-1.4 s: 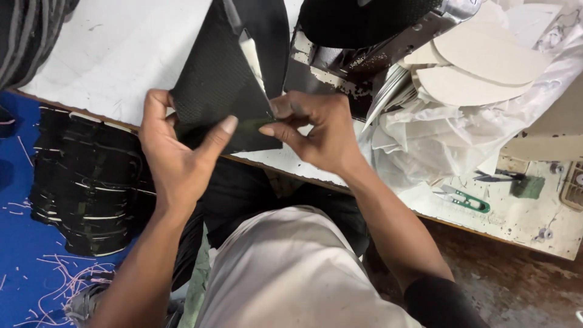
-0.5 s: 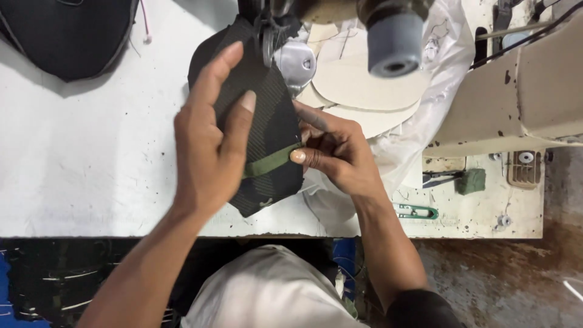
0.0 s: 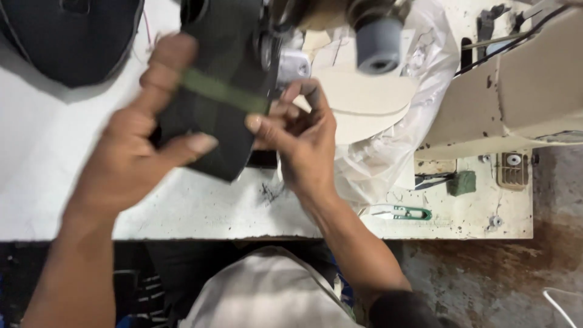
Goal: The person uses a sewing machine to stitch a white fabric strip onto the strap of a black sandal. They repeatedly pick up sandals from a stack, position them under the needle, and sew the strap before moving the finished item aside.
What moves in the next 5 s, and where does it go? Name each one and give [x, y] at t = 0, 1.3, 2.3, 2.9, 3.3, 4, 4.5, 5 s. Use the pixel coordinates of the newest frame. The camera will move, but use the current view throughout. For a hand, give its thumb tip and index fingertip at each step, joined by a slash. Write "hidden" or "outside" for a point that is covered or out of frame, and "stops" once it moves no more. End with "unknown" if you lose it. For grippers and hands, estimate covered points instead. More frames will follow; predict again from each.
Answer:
black shoe upper with green strap: [219, 96] [232, 44] [233, 29] stops
black shoe upper with green strap: [73, 36] [73, 36] outside [145, 128] [124, 124] [147, 155] [195, 159] [265, 144]
white half-moon fabric piece: [369, 93] [369, 93] [348, 88] [377, 120] [288, 175] [143, 163] [201, 160] [288, 111]
left hand: [203, 128]/[135, 7] [239, 28]/outside outside [162, 213]/[150, 203] [89, 198]/[74, 178] [113, 202]/[94, 198] [156, 172]/[108, 126] [256, 130]/[244, 97]

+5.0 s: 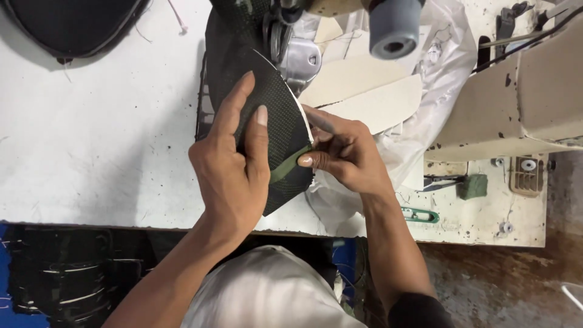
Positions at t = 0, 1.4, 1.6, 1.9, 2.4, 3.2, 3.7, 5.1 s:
black shoe upper with green strap: [269, 132] [232, 11] [237, 19] [243, 24] [248, 10] stops
black shoe upper with green strap: [73, 23] [73, 23] [73, 23] [73, 23] [73, 23] outside [157, 115] [209, 144]
white half-moon fabric piece: [291, 96] [267, 72] [264, 64] [269, 68] hidden hidden hidden hidden
white half-moon fabric piece: [378, 105] [378, 105] [378, 105] [378, 105] [347, 102] [424, 100] [397, 118] [217, 108]
left hand: [258, 115]/[246, 80] outside outside outside outside outside [184, 184]/[188, 168] [187, 149]/[160, 101]
right hand: [302, 162]/[299, 109] [492, 101]/[527, 91] unknown

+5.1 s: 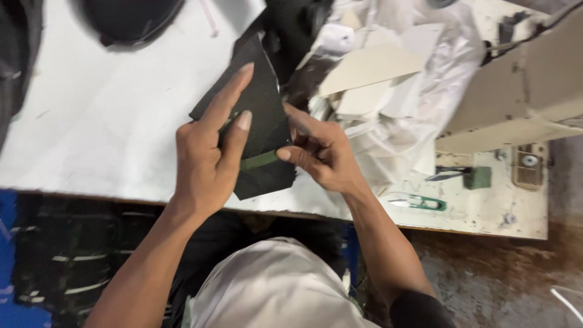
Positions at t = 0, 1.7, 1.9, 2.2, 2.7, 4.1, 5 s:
black shoe upper with green strap: [255, 123] [277, 25] [282, 26] [285, 30] [283, 20] stops
black shoe upper with green strap: [132, 18] [132, 18] [132, 18] [132, 18] [132, 18] [207, 108] [200, 145]
white half-moon fabric piece: [369, 68] [369, 68] [369, 68] [369, 68] [357, 85] [345, 155] [208, 134]
left hand: [246, 118]/[232, 72] [290, 9]/outside outside [294, 1]/outside outside [199, 169]/[196, 156] [188, 179]/[130, 146]
right hand: [279, 155]/[279, 102] [523, 101]/[559, 105] unknown

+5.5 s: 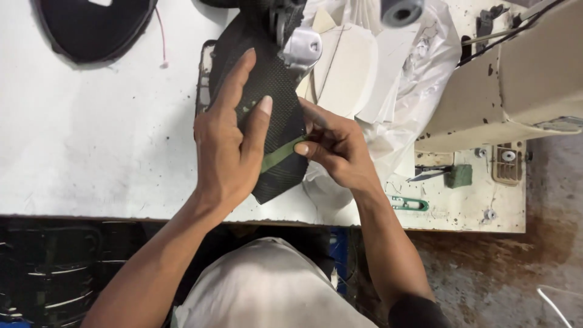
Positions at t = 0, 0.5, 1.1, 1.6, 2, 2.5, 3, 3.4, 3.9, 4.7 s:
black shoe upper with green strap: [264, 118] [246, 102] [230, 51] [245, 37] [243, 45] stops
black shoe upper with green strap: [96, 27] [96, 27] [96, 27] [96, 27] [96, 27] outside [113, 96] [104, 108] [17, 116] [110, 165]
white half-moon fabric piece: [346, 68] [346, 68] [346, 68] [346, 68] [346, 68] [342, 83] [331, 79] [338, 82] [404, 99] [129, 136]
left hand: [266, 103]/[248, 56] [257, 57]/outside [233, 51]/outside outside outside [87, 20]/outside [37, 146]/[47, 141] [210, 93]/[180, 42] [73, 112]/[29, 91] [120, 191]/[102, 177]
right hand: [297, 150]/[297, 101] [275, 136]/[292, 94] [264, 95]/[296, 73] unknown

